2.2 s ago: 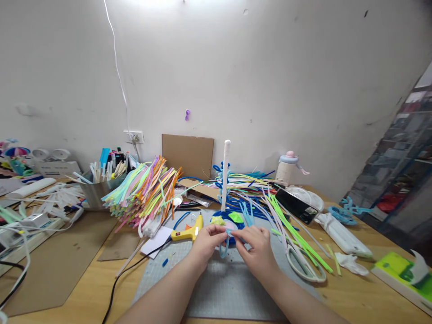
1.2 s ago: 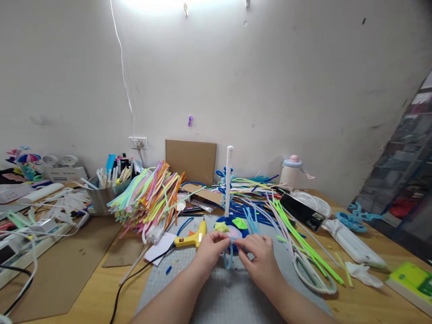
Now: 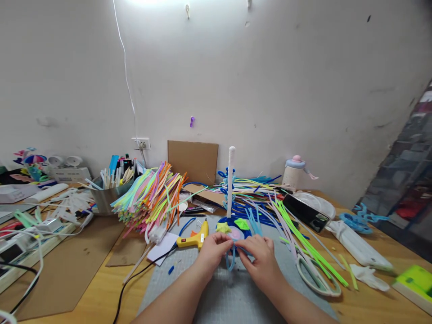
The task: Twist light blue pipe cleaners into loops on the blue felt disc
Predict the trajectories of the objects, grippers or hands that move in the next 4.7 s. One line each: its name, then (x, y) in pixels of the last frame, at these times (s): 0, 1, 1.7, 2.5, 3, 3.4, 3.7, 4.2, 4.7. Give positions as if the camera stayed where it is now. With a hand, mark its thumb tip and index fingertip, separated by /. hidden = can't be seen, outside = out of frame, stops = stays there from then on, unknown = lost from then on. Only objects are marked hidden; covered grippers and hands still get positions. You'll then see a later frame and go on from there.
right hand: (242, 250)/(235, 247) (240, 251)/(235, 249) (241, 250)/(236, 249) (242, 249)/(241, 252) stops

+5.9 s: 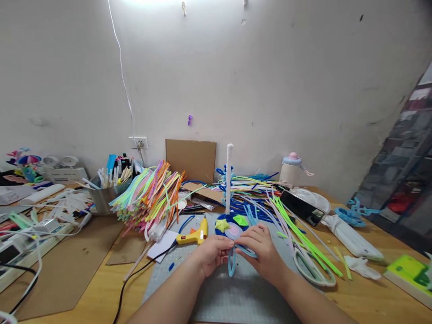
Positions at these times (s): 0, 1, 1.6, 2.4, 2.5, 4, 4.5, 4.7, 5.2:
light blue looped pipe cleaner: (236, 248) (236, 248) (236, 249) (236, 249) (236, 249) (236, 253) (234, 251) (235, 255) (236, 261)
left hand: (235, 244)/(235, 245) (238, 246)/(236, 247) (238, 246)/(236, 248) (236, 243)/(237, 246) (237, 243)/(237, 246) (235, 248)/(235, 249) (233, 250)/(233, 252) (234, 253)/(235, 255) (233, 260)/(236, 259)
right hand: (238, 250)/(235, 245) (240, 248)/(236, 247) (242, 247)/(237, 246) (243, 246)/(240, 246) (243, 246)/(240, 247) (240, 247)/(238, 251) (240, 251)/(236, 246) (239, 253)/(236, 249) (240, 260)/(235, 257)

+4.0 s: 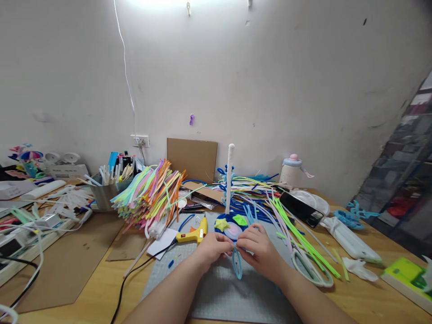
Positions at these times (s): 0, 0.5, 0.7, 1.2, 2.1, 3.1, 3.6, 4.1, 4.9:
light blue looped pipe cleaner: (236, 252) (234, 250) (234, 253) (235, 259) (236, 242) (235, 257) (237, 266) (236, 253) (230, 238)
left hand: (234, 247)/(234, 248) (232, 249)/(232, 251) (233, 252)/(234, 254) (232, 258)/(235, 258) (234, 245)/(233, 246) (232, 257)/(236, 259) (235, 267)/(240, 267) (236, 253)/(235, 254) (228, 239)/(228, 240)
right hand: (240, 246)/(238, 250) (239, 250)/(235, 245) (239, 252)/(235, 248) (239, 258)/(234, 256) (235, 241)/(236, 243) (240, 255)/(235, 254) (242, 258)/(237, 264) (241, 248)/(238, 252) (237, 240)/(233, 237)

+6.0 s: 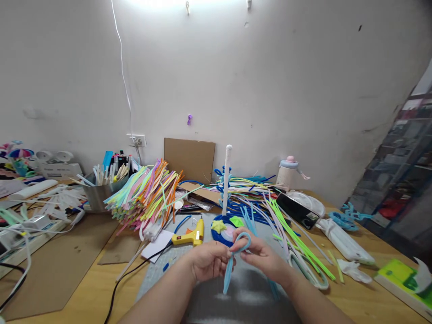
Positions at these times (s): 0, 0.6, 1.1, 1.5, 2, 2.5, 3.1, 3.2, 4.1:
light blue looped pipe cleaner: (232, 255) (234, 259) (233, 257) (233, 249) (237, 243) (233, 242) (229, 242) (228, 241) (234, 242)
left hand: (230, 257)/(232, 259) (233, 262)/(232, 263) (233, 259)/(229, 260) (231, 253)/(228, 252) (228, 252)/(231, 251) (229, 237)/(230, 238) (228, 244)/(229, 244) (227, 241)/(227, 242) (234, 243)/(231, 246)
right hand: (242, 254)/(234, 252) (240, 255)/(234, 257) (237, 253)/(233, 255) (236, 248)/(233, 248) (231, 245)/(230, 249) (234, 240)/(231, 241) (233, 244)/(230, 241) (234, 243)/(229, 239) (238, 233)/(238, 236)

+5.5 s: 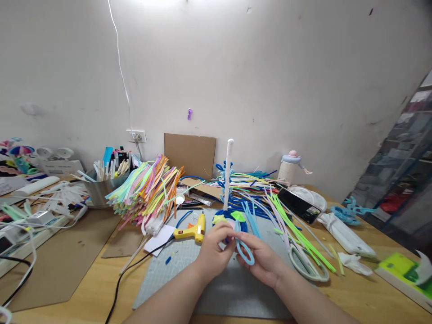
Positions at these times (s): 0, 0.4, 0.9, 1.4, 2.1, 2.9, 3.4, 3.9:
light blue looped pipe cleaner: (240, 245) (231, 242) (228, 239) (228, 238) (231, 233) (228, 236) (230, 232) (230, 240)
left hand: (237, 240)/(240, 237) (234, 232)/(228, 236) (227, 227)/(225, 231) (222, 221)/(225, 233) (222, 221)/(226, 230) (232, 231)/(227, 233) (222, 223)/(231, 230) (235, 234)/(236, 239)
right hand: (238, 235)/(236, 238) (231, 243)/(230, 248) (230, 245)/(231, 250) (231, 243)/(233, 249) (237, 233)/(239, 242) (231, 238)/(231, 244) (235, 235)/(237, 242) (233, 241)/(231, 247)

